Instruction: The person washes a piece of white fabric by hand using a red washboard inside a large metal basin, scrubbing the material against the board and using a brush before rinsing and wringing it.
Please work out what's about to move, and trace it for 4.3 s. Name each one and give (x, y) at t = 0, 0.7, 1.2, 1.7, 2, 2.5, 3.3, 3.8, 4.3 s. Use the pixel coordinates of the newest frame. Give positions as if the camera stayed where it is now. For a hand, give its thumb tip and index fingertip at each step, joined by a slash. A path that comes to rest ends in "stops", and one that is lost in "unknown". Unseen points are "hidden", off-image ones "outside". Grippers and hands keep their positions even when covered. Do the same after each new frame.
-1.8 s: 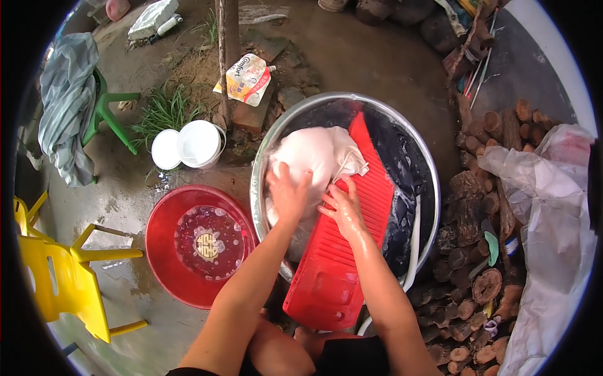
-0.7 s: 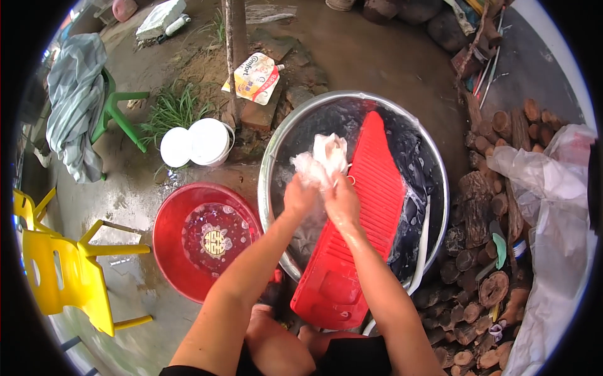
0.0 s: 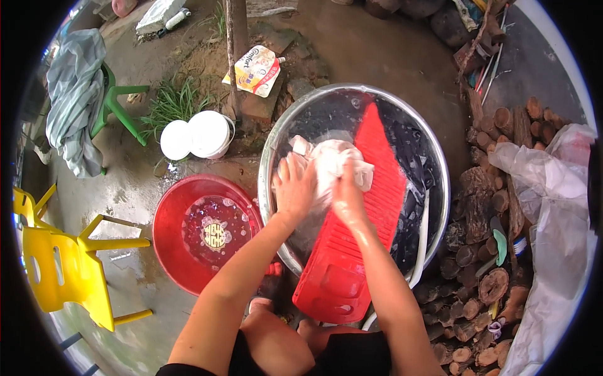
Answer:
white fabric garment: (332, 164) (336, 208) (349, 238) (399, 222) (404, 237) (462, 246) (377, 217) (361, 193) (364, 214)
left hand: (303, 177)/(301, 159) (332, 183)/(324, 183) (392, 274)/(399, 260) (382, 163)/(375, 159) (354, 150)/(355, 149) (397, 251)/(398, 230) (314, 180)/(315, 179) (319, 202)/(314, 197) (294, 186)/(291, 187)
right hand: (336, 178)/(340, 163) (357, 191)/(337, 185) (394, 211)/(375, 199) (447, 219)/(435, 219) (477, 228)/(463, 224) (543, 204)/(536, 174) (436, 203)/(432, 199) (380, 228)/(387, 225) (400, 248)/(408, 241)

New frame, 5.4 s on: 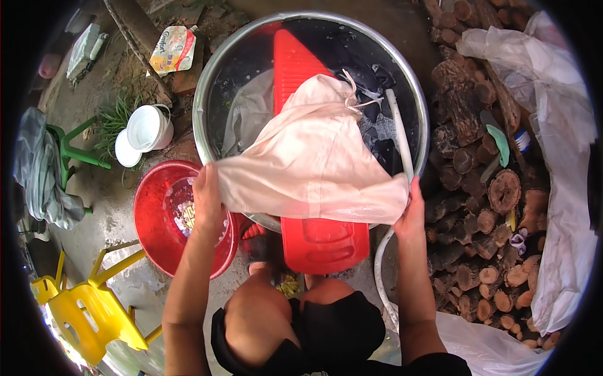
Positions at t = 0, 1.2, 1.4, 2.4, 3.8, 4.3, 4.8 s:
white fabric garment: (316, 160) (301, 151) (298, 143) (303, 150) (318, 153) (312, 140) (318, 144)
left hand: (212, 160)/(224, 164) (259, 228)/(271, 210) (277, 178)/(273, 162) (154, 133)/(156, 131) (246, 139)/(248, 131) (327, 134)/(317, 128) (286, 128)/(301, 125)
right hand: (415, 177)/(397, 174) (413, 201)/(406, 186) (334, 153)/(327, 146) (393, 182)/(389, 177) (395, 197)/(387, 180) (327, 136)/(309, 128) (378, 103)/(361, 111)

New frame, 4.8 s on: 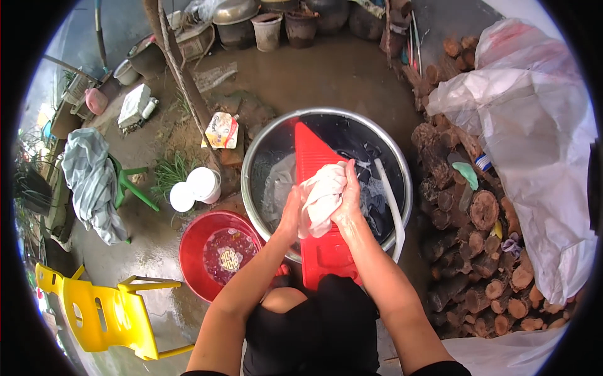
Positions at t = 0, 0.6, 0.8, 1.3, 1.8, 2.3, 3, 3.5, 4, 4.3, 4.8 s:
white fabric garment: (322, 196) (330, 182) (319, 163) (327, 170) (350, 161) (328, 170) (343, 172) (340, 161) (321, 153) (316, 168) (322, 172)
left hand: (302, 187)/(312, 187) (341, 198)/(339, 181) (297, 141)/(290, 129) (319, 151)/(296, 129) (345, 185)/(349, 162) (313, 127)/(307, 126) (354, 195)/(353, 168) (330, 159)/(313, 139) (328, 148)/(321, 147) (292, 127)/(289, 119) (307, 127)/(296, 112)
right hand: (348, 162)/(339, 167) (341, 164)/(320, 166) (311, 154)/(297, 150) (316, 149)/(305, 139) (340, 157)/(327, 144) (313, 152)/(304, 143) (332, 147)/(315, 138) (331, 159)/(313, 149) (325, 149)/(310, 154) (300, 152)/(292, 143) (308, 147)/(301, 140)

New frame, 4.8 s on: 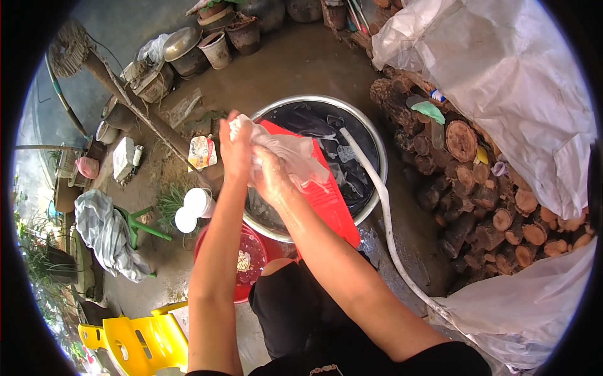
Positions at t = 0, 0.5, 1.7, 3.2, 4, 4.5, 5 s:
white fabric garment: (285, 156) (277, 151) (296, 158) (313, 164) (291, 161) (263, 160) (292, 155)
left hand: (251, 124)/(243, 116) (240, 112)/(240, 120) (261, 134)/(255, 119) (284, 142)/(273, 133) (269, 160)/(268, 148) (220, 132)/(231, 135) (264, 145)/(260, 135)
right hand: (258, 139)/(252, 136) (259, 140)/(250, 143) (262, 134)/(252, 132) (276, 146)/(265, 140) (265, 144)/(263, 143) (257, 142)/(248, 150) (263, 141)/(257, 145)

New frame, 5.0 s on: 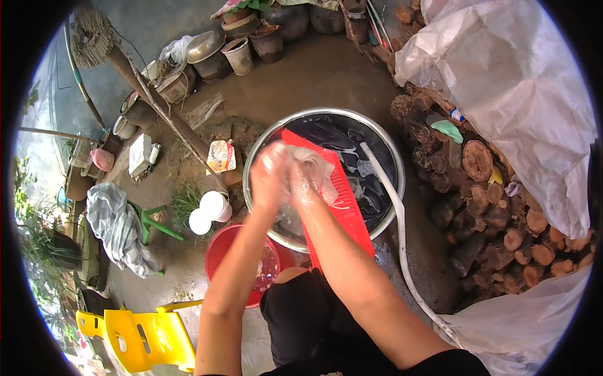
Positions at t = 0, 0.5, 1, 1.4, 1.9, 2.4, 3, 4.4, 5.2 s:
white fabric garment: (307, 169) (317, 170) (307, 172) (306, 183) (303, 164) (285, 171) (273, 172) (293, 167) (282, 183)
left hand: (281, 157)/(276, 148) (302, 175)/(289, 157) (295, 176)/(284, 159) (274, 159)/(271, 161) (280, 145)/(269, 140) (248, 146)/(251, 153) (283, 157)/(284, 158) (268, 162)/(275, 161) (287, 151)/(283, 158)
right hand: (278, 154)/(273, 157) (292, 146)/(283, 142) (288, 147)/(282, 150) (284, 142)/(269, 159) (283, 154)/(279, 157) (265, 166)/(259, 151) (295, 141)/(266, 144) (318, 135)/(304, 138) (292, 150)/(278, 154)

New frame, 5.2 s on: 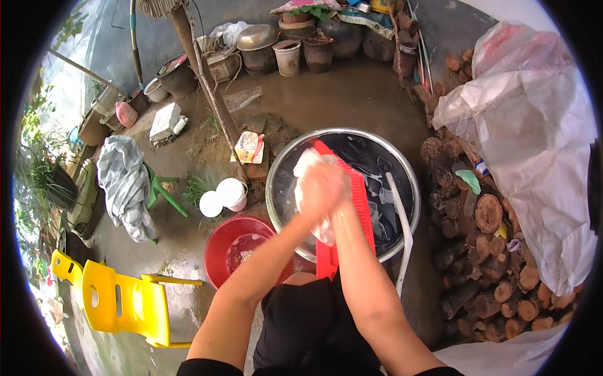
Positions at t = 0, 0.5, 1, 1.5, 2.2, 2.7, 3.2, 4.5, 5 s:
white fabric garment: (317, 188) (312, 177) (320, 179) (330, 163) (317, 158) (324, 168) (348, 174) (342, 185) (318, 173)
left hand: (332, 159)/(325, 164) (267, 177)/(293, 173) (348, 167)/(337, 165) (319, 142)/(310, 129) (308, 145)/(314, 144) (316, 145)/(313, 135) (341, 166)/(333, 150) (354, 204)/(354, 182) (302, 152)/(307, 152)
right hand: (334, 160)/(319, 159) (340, 161)/(324, 157) (337, 165)/(326, 159) (329, 161)/(324, 152) (328, 157)/(323, 152) (323, 159)/(313, 151) (340, 156)/(328, 157) (350, 161)/(343, 174) (319, 158)/(315, 158)

